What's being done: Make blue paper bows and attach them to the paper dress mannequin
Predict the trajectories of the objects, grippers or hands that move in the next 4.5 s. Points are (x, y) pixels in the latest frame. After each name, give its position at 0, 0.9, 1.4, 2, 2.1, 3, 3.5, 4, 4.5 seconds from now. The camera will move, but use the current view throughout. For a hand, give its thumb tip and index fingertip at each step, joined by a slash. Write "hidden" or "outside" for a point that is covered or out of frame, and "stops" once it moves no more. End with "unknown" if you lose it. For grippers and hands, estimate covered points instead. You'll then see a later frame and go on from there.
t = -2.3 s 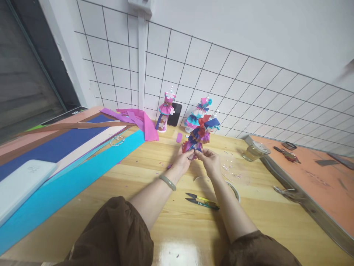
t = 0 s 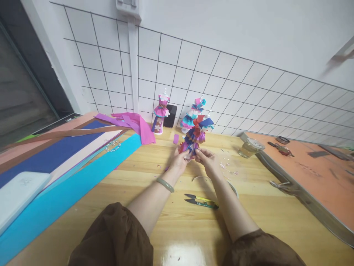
left hand: (190, 150)/(186, 144) (187, 151)/(184, 147) (184, 153)/(184, 152) (185, 155)/(183, 153) (185, 155)/(184, 153) (186, 156)/(183, 151) (186, 156)/(184, 150) (186, 155)/(183, 150) (187, 155)/(185, 147)
right hand: (198, 151)/(196, 150) (206, 149)/(202, 152) (225, 135)/(218, 135) (207, 111)/(207, 111) (208, 111)/(207, 111) (209, 107)/(209, 106) (209, 106)/(208, 106) (219, 108)/(220, 103) (205, 197)/(200, 191)

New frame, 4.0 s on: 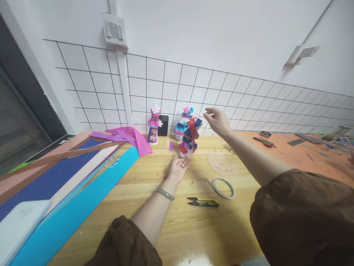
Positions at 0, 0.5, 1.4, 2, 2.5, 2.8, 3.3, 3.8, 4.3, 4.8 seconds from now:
yellow and black thread snips: (204, 202) (204, 202) (201, 206) (200, 211) stops
left hand: (183, 160)/(179, 156) (184, 160)/(181, 153) (172, 180)/(174, 179) (176, 174)/(176, 172) (154, 160)/(152, 156) (145, 158)/(145, 154) (145, 160)/(146, 157) (147, 161)/(147, 157) (148, 162)/(149, 158) (149, 163)/(149, 159)
right hand: (205, 115)/(205, 111) (205, 196)/(200, 192) (203, 209)/(199, 201) (176, 178)/(172, 172) (157, 163)/(157, 165) (160, 167)/(159, 166) (158, 179)/(160, 181) (198, 170)/(199, 172) (172, 182)/(173, 185) (168, 184)/(170, 188)

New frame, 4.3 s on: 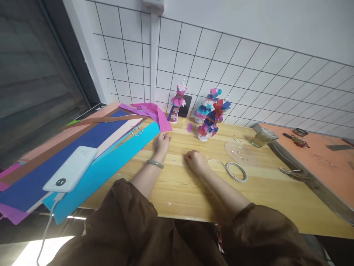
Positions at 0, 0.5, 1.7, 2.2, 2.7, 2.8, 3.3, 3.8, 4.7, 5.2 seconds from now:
right hand: (187, 156)/(188, 159) (185, 157)/(185, 160) (192, 161)/(190, 163) (187, 165)/(185, 168) (187, 165)/(184, 165) (187, 165)/(185, 163) (186, 169)/(184, 169) (185, 163)/(185, 166) (185, 160)/(183, 161) (182, 160)/(179, 161)

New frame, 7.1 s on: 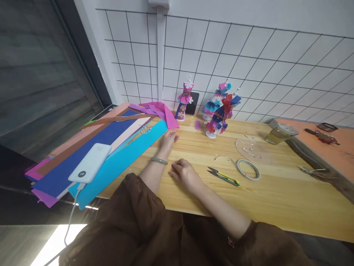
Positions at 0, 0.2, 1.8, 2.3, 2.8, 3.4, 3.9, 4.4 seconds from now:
left hand: (176, 135)/(176, 132) (176, 135)/(176, 132) (175, 132)/(173, 131) (172, 132)/(170, 129) (168, 130)/(167, 129) (154, 127)/(163, 130) (151, 128)/(160, 129) (155, 126)/(160, 127)

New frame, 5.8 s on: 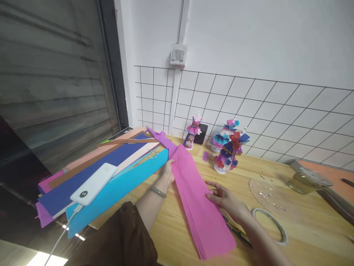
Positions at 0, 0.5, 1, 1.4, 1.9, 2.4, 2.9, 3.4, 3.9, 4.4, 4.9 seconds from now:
yellow and black thread snips: (237, 232) (237, 232) (231, 227) (320, 254) outside outside stops
long pink crepe paper sheet: (196, 201) (193, 203) (189, 199) (189, 201) (189, 203) (191, 203) (197, 209) (202, 202) (194, 194) (189, 197) (193, 195)
left hand: (177, 160)/(181, 160) (177, 160)/(180, 159) (178, 161)/(183, 160) (177, 160)/(182, 158) (177, 160)/(181, 159) (176, 158)/(181, 157) (174, 156)/(178, 154) (168, 155)/(166, 152) (162, 156)/(158, 151) (194, 177)/(193, 177) (196, 211)/(198, 206)
right hand: (207, 194)/(205, 182) (217, 197)/(214, 190) (247, 242)/(238, 239) (331, 265)/(323, 257) outside (276, 241)/(271, 230) (220, 232)/(214, 206) (250, 234)/(241, 212) (236, 263)/(224, 246) (241, 251)/(232, 234) (243, 244)/(239, 225)

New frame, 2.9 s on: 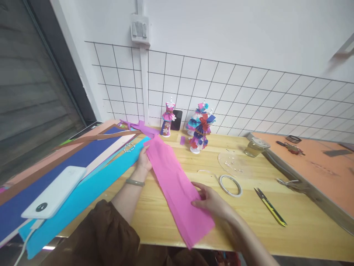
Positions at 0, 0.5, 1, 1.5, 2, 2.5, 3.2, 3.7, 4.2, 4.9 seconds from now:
long pink crepe paper sheet: (176, 189) (181, 182) (172, 177) (169, 180) (172, 178) (174, 179) (173, 179) (183, 185) stops
left hand: (150, 146)/(154, 143) (145, 146)/(142, 143) (138, 148)/(133, 144) (170, 162)/(170, 162) (173, 191)/(176, 187) (172, 184)/(172, 183) (153, 171)/(148, 171) (148, 169)/(144, 169) (150, 165)/(146, 167) (151, 162)/(146, 164)
right hand: (193, 203)/(189, 183) (217, 197)/(210, 182) (205, 222)/(198, 212) (209, 212)/(203, 201) (211, 206)/(208, 192) (216, 202)/(213, 207) (218, 199)/(214, 198) (233, 202)/(229, 202) (233, 203)/(231, 203) (235, 204)/(232, 202)

